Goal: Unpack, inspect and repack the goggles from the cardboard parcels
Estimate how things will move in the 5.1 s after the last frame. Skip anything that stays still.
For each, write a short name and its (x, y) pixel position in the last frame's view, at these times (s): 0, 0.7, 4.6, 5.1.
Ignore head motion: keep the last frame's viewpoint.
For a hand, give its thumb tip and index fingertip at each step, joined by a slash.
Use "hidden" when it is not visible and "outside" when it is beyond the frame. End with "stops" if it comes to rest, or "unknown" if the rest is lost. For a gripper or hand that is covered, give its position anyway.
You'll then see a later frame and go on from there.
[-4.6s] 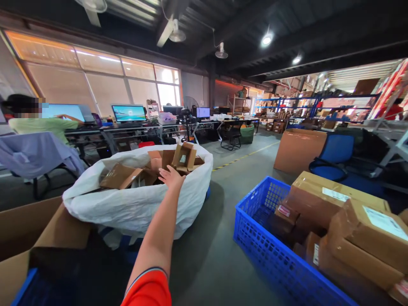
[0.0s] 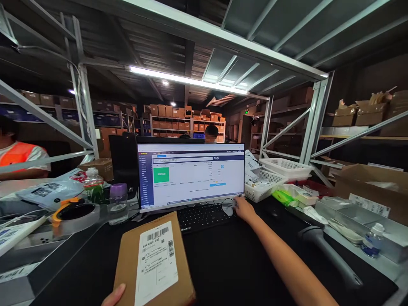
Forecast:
right hand: (245, 203)/(246, 197) (310, 242)/(318, 251) (258, 235)/(256, 230) (255, 230)/(255, 224)

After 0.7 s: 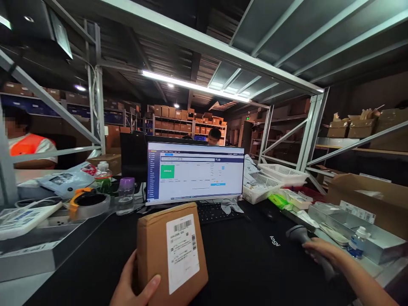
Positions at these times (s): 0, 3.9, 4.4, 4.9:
right hand: (301, 240)/(307, 248) (254, 233)/(253, 228) (251, 228)/(252, 223) (244, 216)/(245, 213)

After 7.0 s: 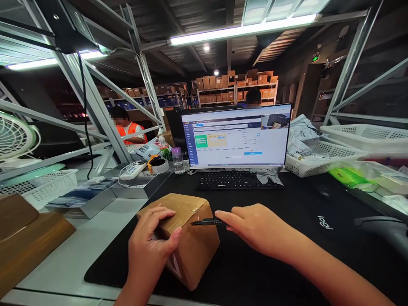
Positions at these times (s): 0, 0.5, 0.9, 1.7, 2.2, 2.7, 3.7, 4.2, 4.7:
taped cardboard parcel with white label: (183, 235) (183, 235) (183, 233) (172, 241) (166, 245) (169, 244) (173, 248) (173, 244) (177, 241)
slim black utility knife: (210, 222) (210, 224) (231, 200) (180, 207) (157, 212) (238, 241) (161, 208) (176, 216) (251, 235)
left hand: (174, 222)/(172, 215) (179, 222)/(178, 215) (188, 236)/(185, 228) (171, 269)/(168, 236) (169, 272)/(156, 245) (174, 262)/(164, 232) (159, 249)/(166, 245) (160, 249)/(164, 247) (176, 239)/(181, 220)
right hand: (229, 226)/(218, 215) (238, 218)/(220, 212) (253, 195)/(239, 192) (188, 209)/(181, 204) (169, 212)/(172, 217) (258, 239)/(245, 244) (172, 210)/(169, 211) (193, 214)/(190, 222) (275, 234)/(259, 228)

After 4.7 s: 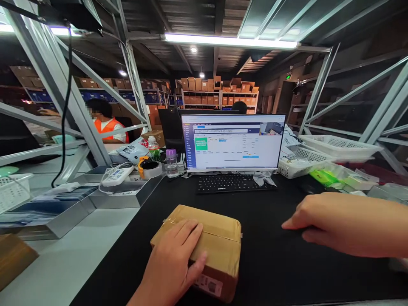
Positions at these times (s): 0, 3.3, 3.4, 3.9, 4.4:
taped cardboard parcel with white label: (203, 249) (153, 257) (164, 249) (173, 241) (178, 241)
slim black utility knife: (280, 232) (237, 216) (230, 216) (218, 229) (212, 256)
left hand: (201, 247)/(202, 226) (158, 220)/(173, 191) (168, 220)/(184, 211) (168, 232)/(163, 227) (166, 226)/(163, 235)
right hand: (305, 228)/(288, 225) (231, 222)/(227, 210) (232, 216)/(223, 216) (231, 230)/(219, 225) (231, 246)/(216, 244)

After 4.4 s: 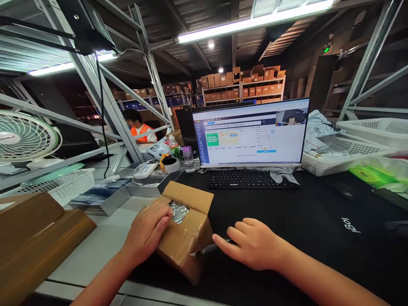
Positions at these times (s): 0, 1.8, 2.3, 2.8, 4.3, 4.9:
slim black utility knife: (209, 249) (230, 210) (283, 180) hidden hidden hidden
bubble-wrapped goggles: (178, 212) (178, 212) (178, 212) (178, 212) (178, 212) (168, 222)
left hand: (168, 215)/(169, 222) (152, 230)/(161, 221) unknown
right hand: (230, 243)/(214, 238) (238, 208)/(228, 202) (281, 179)/(284, 174) (308, 189)/(309, 186) (201, 259)/(205, 250) (176, 239)/(169, 211)

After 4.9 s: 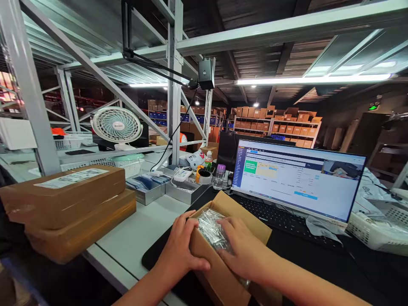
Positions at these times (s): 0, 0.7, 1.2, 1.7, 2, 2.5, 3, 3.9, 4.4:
taped cardboard parcel with white label: (226, 251) (232, 259) (249, 264) (261, 262) (245, 258) (246, 243) (271, 248) (270, 239) (255, 260)
bubble-wrapped goggles: (214, 231) (223, 256) (241, 257) (287, 254) (289, 262) (310, 245) (320, 281) (327, 278) (320, 281)
left hand: (211, 271)/(199, 228) (226, 299)/(229, 290) outside/(257, 291) (218, 285)/(211, 220) (234, 293)/(233, 252) (236, 248)/(226, 213) (265, 235)/(265, 194) (275, 225)/(270, 189) (263, 256)/(269, 219)
right hand: (222, 252)/(217, 221) (243, 300)/(228, 233) (255, 293)/(236, 230) (277, 289)/(263, 240) (282, 272)/(277, 261) (322, 253)/(310, 235) (314, 266)/(316, 261) (315, 264)/(308, 263) outside/(295, 273)

